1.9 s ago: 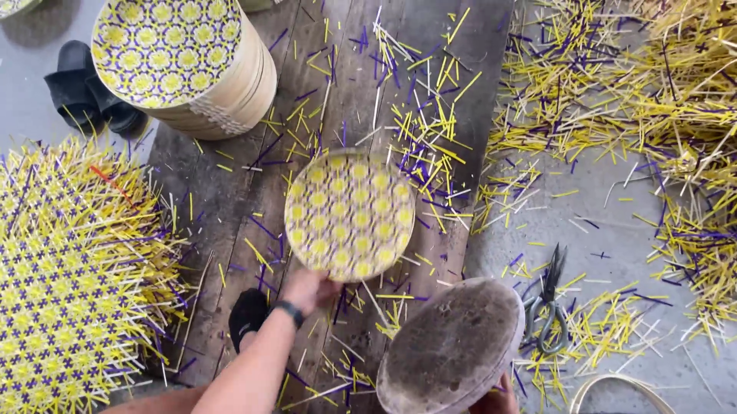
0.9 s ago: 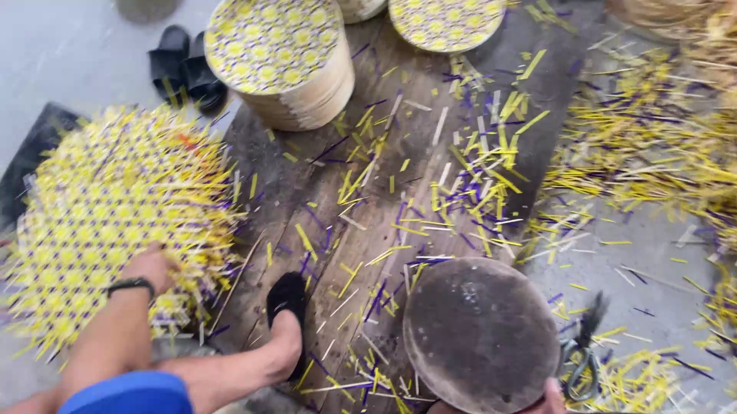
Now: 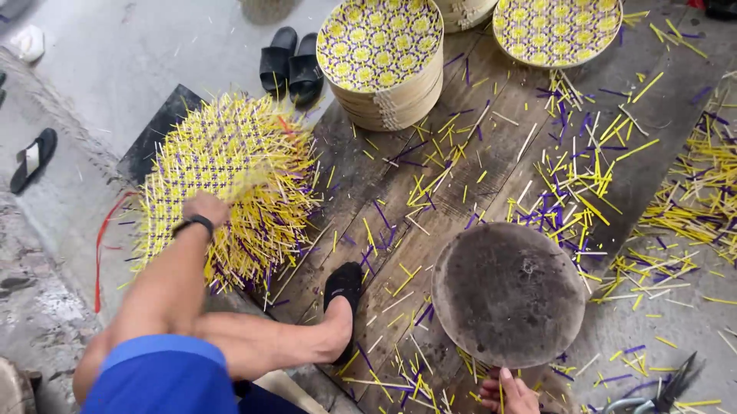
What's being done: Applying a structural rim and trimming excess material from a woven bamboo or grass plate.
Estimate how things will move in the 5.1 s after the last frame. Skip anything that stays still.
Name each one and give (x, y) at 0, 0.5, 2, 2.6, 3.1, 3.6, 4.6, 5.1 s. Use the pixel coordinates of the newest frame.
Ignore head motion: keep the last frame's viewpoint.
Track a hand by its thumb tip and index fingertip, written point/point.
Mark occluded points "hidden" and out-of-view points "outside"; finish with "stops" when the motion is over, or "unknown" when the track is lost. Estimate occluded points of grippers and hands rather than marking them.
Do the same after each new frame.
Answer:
yellow and purple woven mat: (201, 178) (463, 218) (507, 302) (508, 280) (514, 275) (502, 299) stops
bamboo rim hoop: outside outside outside outside outside outside (537, 323) (525, 293)
left hand: (257, 244)/(238, 214) (440, 334)/(436, 325) (451, 351)/(486, 285) (461, 334)/(492, 270) (459, 328)/(493, 264) (582, 341)/(596, 353) (447, 242)/(456, 263) (434, 245)/(444, 243)
right hand: (506, 371)/(495, 374) (596, 391)/(560, 358) (570, 336)/(578, 336) outside outside outside (673, 353)/(632, 343) (617, 337)/(619, 327)

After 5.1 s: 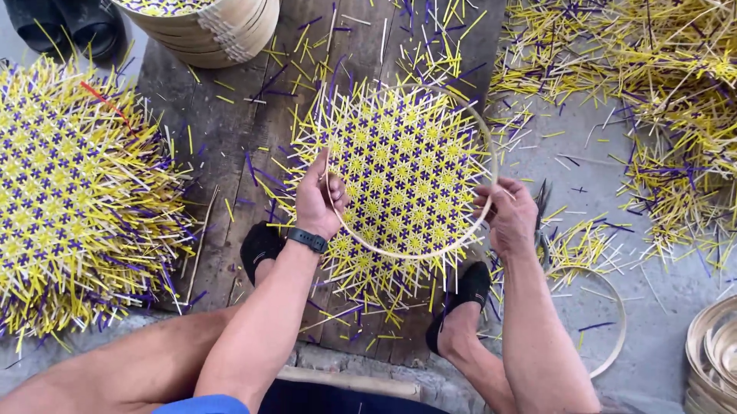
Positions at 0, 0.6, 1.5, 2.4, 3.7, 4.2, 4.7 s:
yellow and purple woven mat: (394, 184) (394, 184) (394, 184) (395, 181) (386, 192) (391, 196) (389, 205)
bamboo rim hoop: (411, 171) (392, 191) (392, 202) (400, 195) (385, 203) (394, 205) (393, 208)
left hand: (318, 161)/(328, 156) (325, 189)/(320, 179) (326, 195)/(318, 188) (402, 126)/(402, 117) (396, 123)/(379, 132) (339, 135)/(333, 134) (336, 138)/(333, 159)
right hand: (494, 187)/(493, 179) (462, 194)/(466, 180) (460, 193)/(465, 188) (355, 259)/(362, 212) (440, 142)/(437, 166) (354, 124)/(371, 132) (356, 130)/(378, 136)

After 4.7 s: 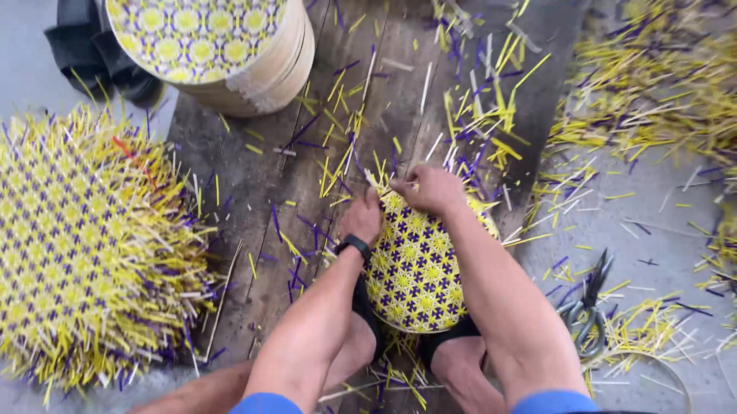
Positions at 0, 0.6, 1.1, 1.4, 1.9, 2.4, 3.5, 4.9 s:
round wooden mold: hidden hidden hidden (472, 279) (450, 293) (443, 285) (434, 286) (446, 294)
yellow and purple woven mat: (426, 259) (443, 254) (439, 276) (468, 263) (450, 287) (437, 282) (430, 280) (443, 287)
bamboo rim hoop: (430, 260) (442, 257) (439, 279) hidden hidden hidden hidden hidden
metal scissors: (587, 307) (587, 307) (587, 307) (587, 311) (586, 316) (571, 316) (554, 339) (514, 287)
left hand: (372, 188)/(368, 205) (375, 223)/(367, 224) (350, 225)/(363, 234) (347, 222)/(368, 221) (438, 325)/(470, 261) (439, 337)/(479, 272) (467, 308)/(458, 260) (444, 345)/(433, 268)
right hand: (394, 188)/(417, 190) (572, 350)/(576, 342) (521, 288)/(518, 288) (584, 304)/(568, 296) (558, 329)/(572, 328) (553, 343)/(556, 337) (522, 356)/(536, 359) (522, 309)/(541, 296)

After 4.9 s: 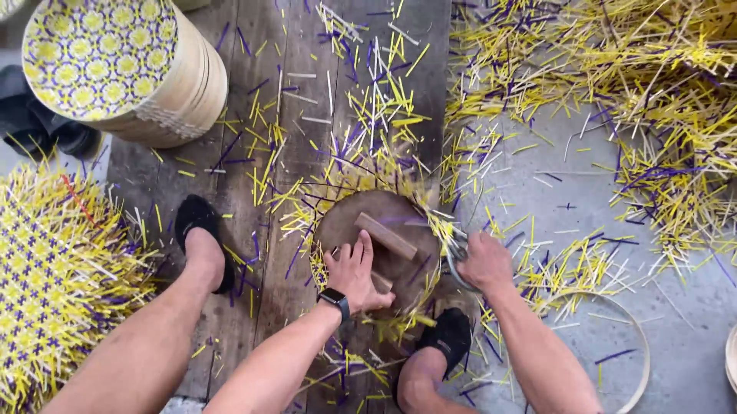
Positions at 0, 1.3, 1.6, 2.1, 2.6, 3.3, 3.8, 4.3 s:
round wooden mold: (378, 253) (375, 262) (373, 253) (373, 258) (370, 259) (365, 263) stops
metal scissors: (449, 239) (440, 235) (462, 245) (450, 244) (452, 244) (444, 245) (433, 247) (431, 248)
frayed strip of woven trimmings: hidden hidden hidden (499, 233) (491, 227) (487, 199) (476, 199) (481, 187)
left hand: (386, 303)/(360, 230) (401, 293)/(385, 232) (382, 300)/(394, 239) (366, 298)/(400, 250) (361, 304)/(395, 267) (350, 294)/(373, 284) (398, 259)/(340, 232) (398, 282)/(356, 230)
right hand: (463, 260)/(477, 244) (447, 252)/(469, 231) (465, 262)/(481, 242) (458, 258)/(473, 245) (451, 251)/(459, 240) (455, 251)/(462, 236) (448, 254)/(456, 234) (438, 250)/(452, 231)

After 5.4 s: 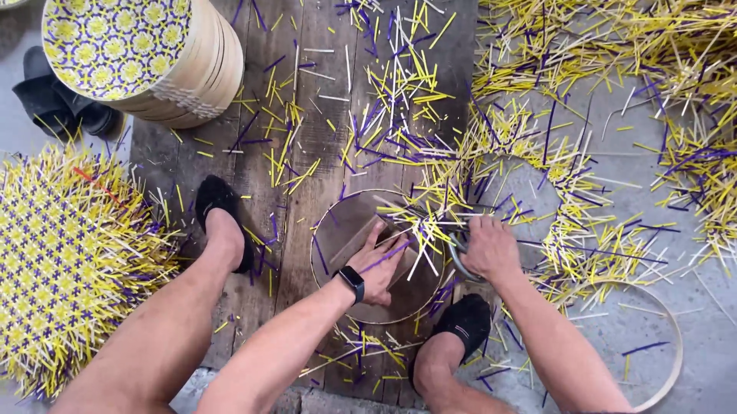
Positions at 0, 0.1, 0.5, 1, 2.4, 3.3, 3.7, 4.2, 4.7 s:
round wooden mold: (378, 255) (376, 259) (378, 257) (375, 261) (381, 269) (386, 273) (397, 249) (391, 236) (381, 223)
bamboo rim hoop: (378, 255) (376, 259) (378, 258) (379, 259) (394, 267) (389, 277) (392, 255) (380, 245) (356, 245)
metal scissors: (459, 239) (462, 245) (458, 246) (613, 153) (542, 247) stops
frayed strip of woven trimmings: (507, 173) (508, 172) (508, 173) (594, 77) (605, 107) stops
left hand: (386, 306)/(402, 239) (380, 306)/(402, 242) (376, 300)/(407, 250) (390, 282)/(406, 253) (425, 212)/(416, 205) (341, 225)/(337, 224) (349, 279)/(357, 277) (375, 294)/(378, 291) (349, 266)/(341, 255)
right hand: (461, 247)/(477, 230) (471, 249)/(482, 237) (460, 245)/(475, 225) (589, 172)/(595, 174) (447, 272)/(453, 280) (446, 291)/(452, 299) (447, 292)/(439, 291) (435, 281)/(429, 282) (367, 256)/(382, 225)

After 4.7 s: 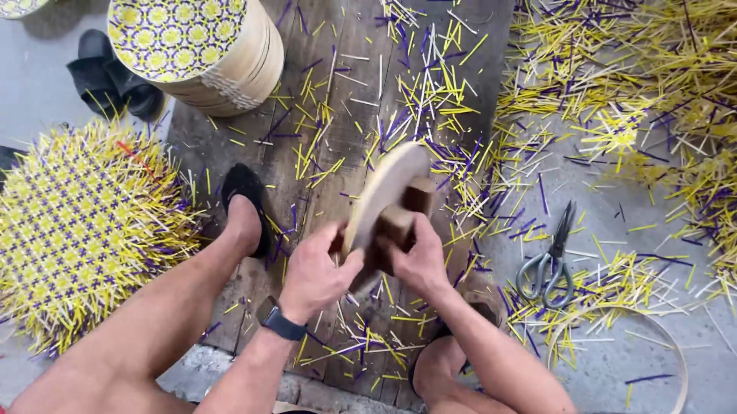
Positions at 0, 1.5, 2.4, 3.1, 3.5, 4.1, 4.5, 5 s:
round wooden mold: (394, 216) (446, 317) hidden (446, 220) (418, 223) hidden hidden hidden
yellow and purple woven mat: hidden (382, 127) outside outside outside outside hidden hidden
bamboo rim hoop: (382, 214) (382, 127) outside outside outside outside hidden hidden
yellow and purple woven mat: (81, 230) (81, 230) (57, 253) (29, 246) outside (394, 241) (398, 241) (420, 217)
left hand: (361, 253)/(353, 243) (348, 191)/(356, 189) (148, 297)/(129, 278) (107, 272)/(109, 269) outside (387, 291)/(381, 261) (382, 264)/(381, 219) (385, 293)/(418, 235)
right hand: (377, 247)/(393, 219) (478, 344)/(476, 315) unknown

